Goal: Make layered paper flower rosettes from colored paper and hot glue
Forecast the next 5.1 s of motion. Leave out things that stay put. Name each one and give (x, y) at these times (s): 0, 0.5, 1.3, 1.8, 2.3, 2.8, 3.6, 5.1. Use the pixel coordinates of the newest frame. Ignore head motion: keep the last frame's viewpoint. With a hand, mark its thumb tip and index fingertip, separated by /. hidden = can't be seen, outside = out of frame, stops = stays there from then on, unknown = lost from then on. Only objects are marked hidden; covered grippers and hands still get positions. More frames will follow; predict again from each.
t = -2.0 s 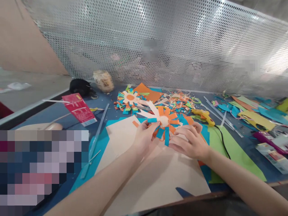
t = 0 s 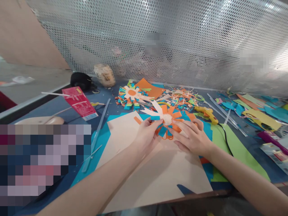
paper rosette with blue center: (167, 119) (168, 120) (182, 120) (176, 128) (176, 129) (180, 134) stops
left hand: (165, 119)/(161, 118) (163, 120)/(162, 118) (154, 104)/(158, 114) (162, 116)/(169, 113) (162, 118)/(168, 117) (170, 126)/(170, 119) (166, 126)/(171, 122) (168, 115)/(170, 117)
right hand: (175, 139)/(169, 131) (177, 137)/(171, 125) (187, 124)/(192, 130) (184, 130)/(195, 138) (184, 131)/(193, 138) (186, 133)/(188, 135) (184, 135)/(187, 134) (184, 132)/(199, 136)

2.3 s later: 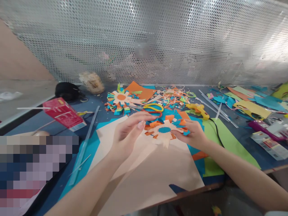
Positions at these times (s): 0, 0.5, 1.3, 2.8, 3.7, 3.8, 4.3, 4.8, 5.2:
paper rosette with blue center: (164, 130) (167, 134) (168, 133) (168, 132) (167, 133) (167, 134) (167, 134) (170, 133) (169, 133)
left hand: (144, 120)/(151, 119) (155, 127)/(154, 120) (152, 127)/(156, 123) (152, 116)/(157, 118) (154, 122)/(155, 120) (154, 123)/(155, 120) (154, 122)/(155, 117) (159, 130)/(157, 127) (159, 135)/(159, 124)
right hand: (172, 131)/(182, 136) (174, 132)/(177, 134) (173, 134)/(177, 133) (172, 131)/(188, 134) (172, 132)/(184, 136) (172, 132)/(183, 136) (171, 133)/(181, 136) (177, 138)/(174, 136) (177, 138)/(173, 135)

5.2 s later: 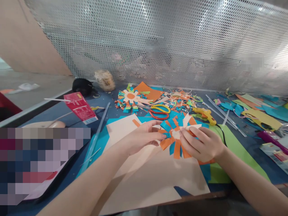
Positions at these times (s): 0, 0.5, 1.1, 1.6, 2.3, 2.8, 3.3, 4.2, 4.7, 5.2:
paper rosette with blue center: (177, 135) (180, 126) (175, 134) (175, 135) (175, 134) (174, 136) (174, 135) (178, 118) (173, 130) (172, 145)
right hand: (185, 140)/(181, 137) (186, 127)/(192, 134) (178, 134)/(193, 139) (177, 135)/(193, 141) (177, 135)/(192, 140) (177, 136)/(187, 140) (176, 136)/(189, 141) (184, 125)/(183, 123) (179, 131)/(181, 130) (176, 141)/(176, 137)

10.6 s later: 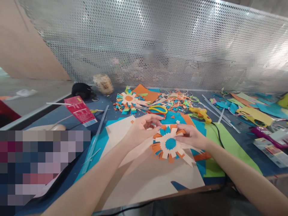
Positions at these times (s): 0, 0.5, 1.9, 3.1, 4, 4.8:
paper rosette with blue center: (171, 143) (174, 145) (175, 151) (174, 151) (175, 153) (175, 154)
left hand: (162, 127)/(163, 121) (161, 125)/(162, 119) (167, 137)/(171, 128) (167, 136)/(169, 128) (168, 140)/(170, 128) (169, 142)/(171, 129)
right hand: (174, 138)/(177, 138) (177, 137)/(176, 135) (179, 142)/(176, 138) (178, 142)/(175, 140) (179, 143)/(176, 141) (179, 144)/(176, 143)

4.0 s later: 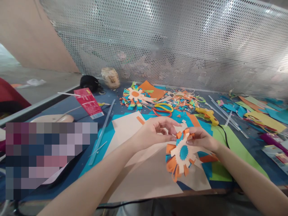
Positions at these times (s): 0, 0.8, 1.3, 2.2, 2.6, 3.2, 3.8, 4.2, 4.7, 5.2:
paper rosette with blue center: (183, 153) (182, 154) (182, 155) (185, 156) (183, 154) (180, 147) (179, 146) (178, 145) (178, 142) hidden
left hand: (176, 139)/(178, 127) (178, 141)/(180, 128) (179, 143)/(181, 130) (178, 141)/(182, 136) (178, 139)/(181, 133) (172, 133)/(176, 127) (169, 134)/(176, 129) (168, 131)/(174, 126) (167, 128)/(172, 124) (170, 126)/(170, 123)
right hand: (187, 143)/(183, 141) (187, 145)/(184, 143) (186, 145)/(181, 142) (188, 146)/(183, 142) (187, 144)/(183, 142) (184, 139)/(182, 140) (182, 139)/(182, 140) (182, 137)/(182, 139) (183, 135)/(185, 139) unknown

